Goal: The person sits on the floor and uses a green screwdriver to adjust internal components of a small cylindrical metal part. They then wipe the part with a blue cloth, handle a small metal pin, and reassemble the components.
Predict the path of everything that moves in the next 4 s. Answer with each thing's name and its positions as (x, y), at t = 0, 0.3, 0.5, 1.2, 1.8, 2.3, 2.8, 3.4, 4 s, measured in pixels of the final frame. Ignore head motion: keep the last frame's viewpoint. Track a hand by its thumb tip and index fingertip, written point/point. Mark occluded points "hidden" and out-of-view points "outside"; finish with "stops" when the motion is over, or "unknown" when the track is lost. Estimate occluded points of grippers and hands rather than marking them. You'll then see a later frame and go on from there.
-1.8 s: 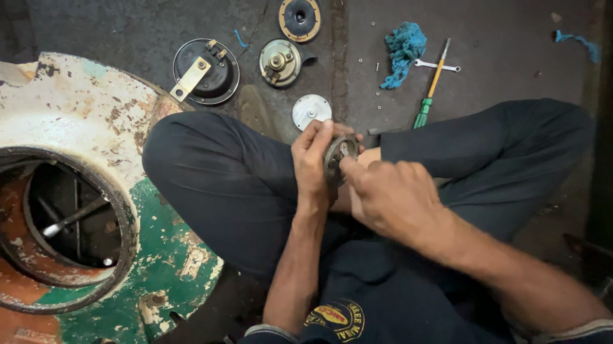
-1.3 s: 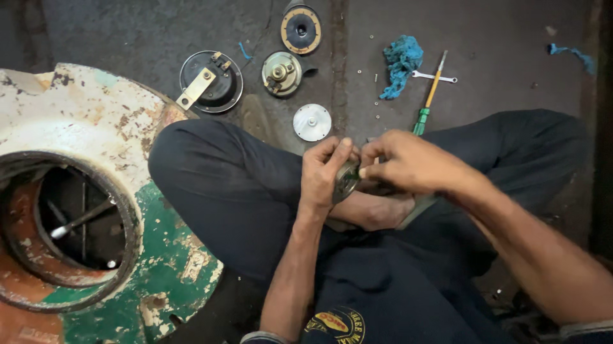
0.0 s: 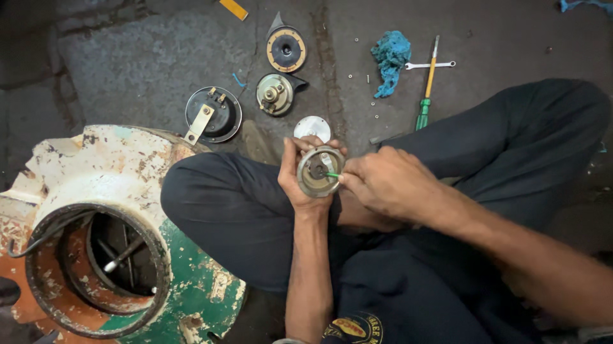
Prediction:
round metal horn housing: (320, 171) (324, 169) (326, 164) (326, 165) (329, 163) (335, 164) (339, 173) (335, 179) (308, 173)
small green screwdriver: (336, 176) (336, 172) (344, 171) (346, 175) (337, 168) (336, 164) (345, 170) (356, 177) (332, 188)
left hand: (285, 144)/(307, 150) (290, 139)/(313, 146) (292, 136)/(318, 142) (296, 136)/(318, 144) (302, 134)/(319, 135) (314, 132)/(332, 135) (327, 136)/(341, 146) (320, 139)/(340, 152) (274, 145)/(294, 151)
right hand: (344, 181)/(352, 181) (345, 176)/(353, 175) (352, 175)/(351, 170) (348, 181)/(343, 170) (349, 186)/(338, 163) (356, 187)/(339, 169) (355, 185)/(352, 176) (354, 169)/(363, 180) (335, 176)/(333, 192)

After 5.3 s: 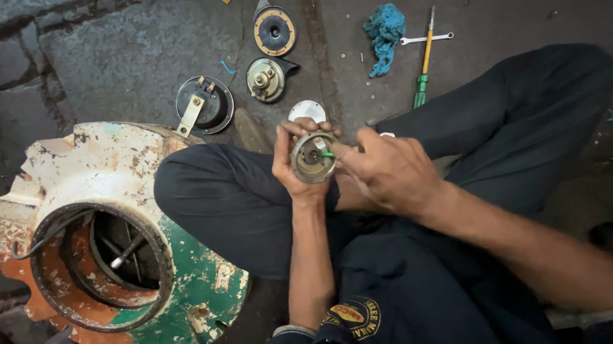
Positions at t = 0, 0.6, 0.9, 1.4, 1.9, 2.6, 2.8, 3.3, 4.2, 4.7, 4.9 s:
round metal horn housing: (313, 158) (318, 163) (306, 154) (304, 148) (307, 146) (311, 143) (311, 146) (315, 145) stops
small green screwdriver: (329, 155) (323, 154) (327, 156) (321, 154) (321, 148) (319, 146) (322, 151) (325, 146) (324, 146) (352, 153) (377, 148)
left hand: (276, 131)/(299, 136) (287, 129)/(305, 137) (272, 129)/(289, 133) (268, 129)/(283, 129) (271, 126)/(287, 130) (276, 123)/(293, 123) (280, 125)/(298, 123) (284, 125)/(297, 122) (284, 126)/(299, 124) stops
right hand: (346, 170)/(337, 149) (345, 159)/(335, 139) (328, 167)/(333, 152) (328, 163)/(338, 165) (326, 154)/(335, 153) (332, 168)/(329, 153) (326, 163)/(324, 152) (332, 163)/(332, 150) (332, 162)/(332, 150) (350, 158)/(350, 147) (379, 150)/(378, 140)

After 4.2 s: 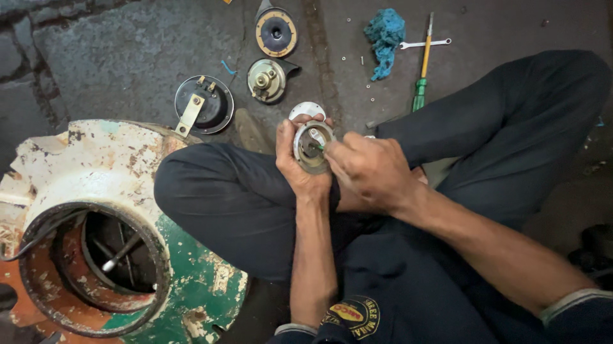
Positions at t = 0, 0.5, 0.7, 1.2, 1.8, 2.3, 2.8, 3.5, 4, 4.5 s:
small green screwdriver: (321, 148) (348, 156) (371, 152) (348, 166) (326, 167) (333, 165) (343, 163) (335, 146) (319, 142) (324, 143)
left hand: (280, 127)/(296, 125) (277, 127)/(296, 126) (281, 127)/(296, 128) (289, 126)/(303, 131) (286, 124)/(299, 128) (286, 122)/(300, 126) (286, 121)/(303, 122) (286, 123)/(303, 123) (290, 122)/(305, 124) (297, 124)/(316, 129)
right hand: (329, 164)/(329, 153) (347, 161)/(348, 149) (377, 153)/(376, 142) (354, 170)/(356, 159) (342, 177)/(340, 165) (344, 172)/(339, 161) (355, 170)/(354, 155) (341, 149)/(343, 138) (343, 162)/(333, 143) (343, 156)/(334, 140)

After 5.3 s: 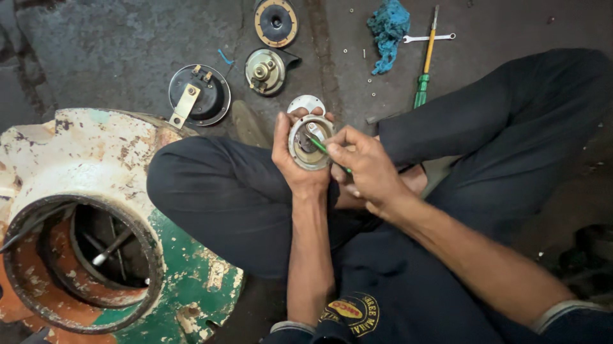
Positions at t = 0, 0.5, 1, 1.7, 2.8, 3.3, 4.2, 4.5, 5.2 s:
round metal horn housing: (311, 142) (309, 144) (306, 141) (303, 139) (314, 147) (306, 144) (285, 158) (270, 179) (184, 187)
small green screwdriver: (323, 148) (331, 149) (367, 113) (355, 102) stops
crumpled blue cloth: (388, 29) (388, 29) (388, 29) (387, 25) (336, 182) (409, 163) (465, 65) (467, 0) outside
left hand: (279, 120)/(301, 116) (273, 121)/(293, 119) (268, 123)/(286, 119) (275, 121)/(292, 109) (283, 126)/(310, 123) (280, 124)/(299, 116) (254, 143)/(273, 130) (236, 166)/(254, 150) (116, 182)/(145, 162)
right hand: (331, 146)/(330, 152) (341, 150)/(337, 152) (371, 117)/(373, 113) (395, 29)/(391, 13) (340, 169)/(314, 151) (398, 149)/(383, 134) (492, 39)/(464, 19) outside outside

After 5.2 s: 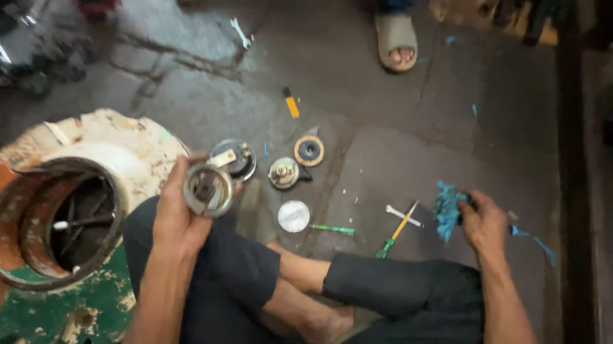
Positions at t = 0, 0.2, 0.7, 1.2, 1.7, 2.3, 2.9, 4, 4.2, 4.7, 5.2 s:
round metal horn housing: (208, 190) (211, 163) (198, 159) (212, 152) (235, 160) (289, 174) (359, 247) (418, 225) (404, 204) (397, 202) (392, 193)
crumpled blue cloth: (447, 208) (450, 220) (463, 215) stops
left hand: (176, 159)/(201, 160) (179, 139)/(210, 140) (195, 140)/(217, 137) (208, 135)/(228, 133) (226, 142)/(245, 141) (269, 154)/(295, 159) (334, 229)/(350, 220) (306, 187)/(311, 189) (306, 186)/(306, 188) (295, 170)/(301, 172) (295, 169)/(302, 171)
right hand: (462, 203)/(464, 191) (456, 209)/(460, 197) (371, 206)/(372, 200) (318, 215)/(316, 210) (307, 208)/(309, 199) (334, 217)/(324, 210) (364, 241)/(362, 232) (425, 216)/(430, 212) (412, 195)/(415, 191) (409, 202)/(415, 196) (370, 204)/(377, 194)

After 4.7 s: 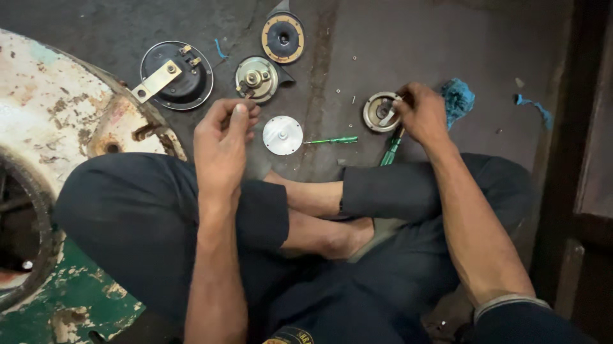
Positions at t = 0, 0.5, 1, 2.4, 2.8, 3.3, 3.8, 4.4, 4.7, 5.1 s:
silver disc with center pin: (283, 135) (283, 135) (286, 138) (300, 138) (297, 142) (298, 139) (300, 142) (299, 152) (292, 152) (305, 156)
small flat gray strip: (343, 162) (343, 162) hidden hidden hidden hidden (342, 152) (337, 160) (337, 151) (333, 151)
left hand: (243, 107)/(253, 106) (244, 106)/(254, 104) (248, 106)/(258, 106) (294, 120)/(303, 104) (292, 122)/(302, 106) (289, 121)/(300, 104) (293, 123)/(304, 107) (296, 127)/(310, 118) (289, 126)/(307, 117) (303, 132)/(323, 121)
right hand: (394, 105)/(401, 96) (351, 122)/(357, 107) (289, 141)/(288, 132) (342, 178)/(341, 149) (347, 170)/(347, 153) (348, 155)/(351, 147) (356, 141)/(356, 140) (340, 149)/(334, 136) (336, 161)/(335, 142) (334, 157)/(331, 147)

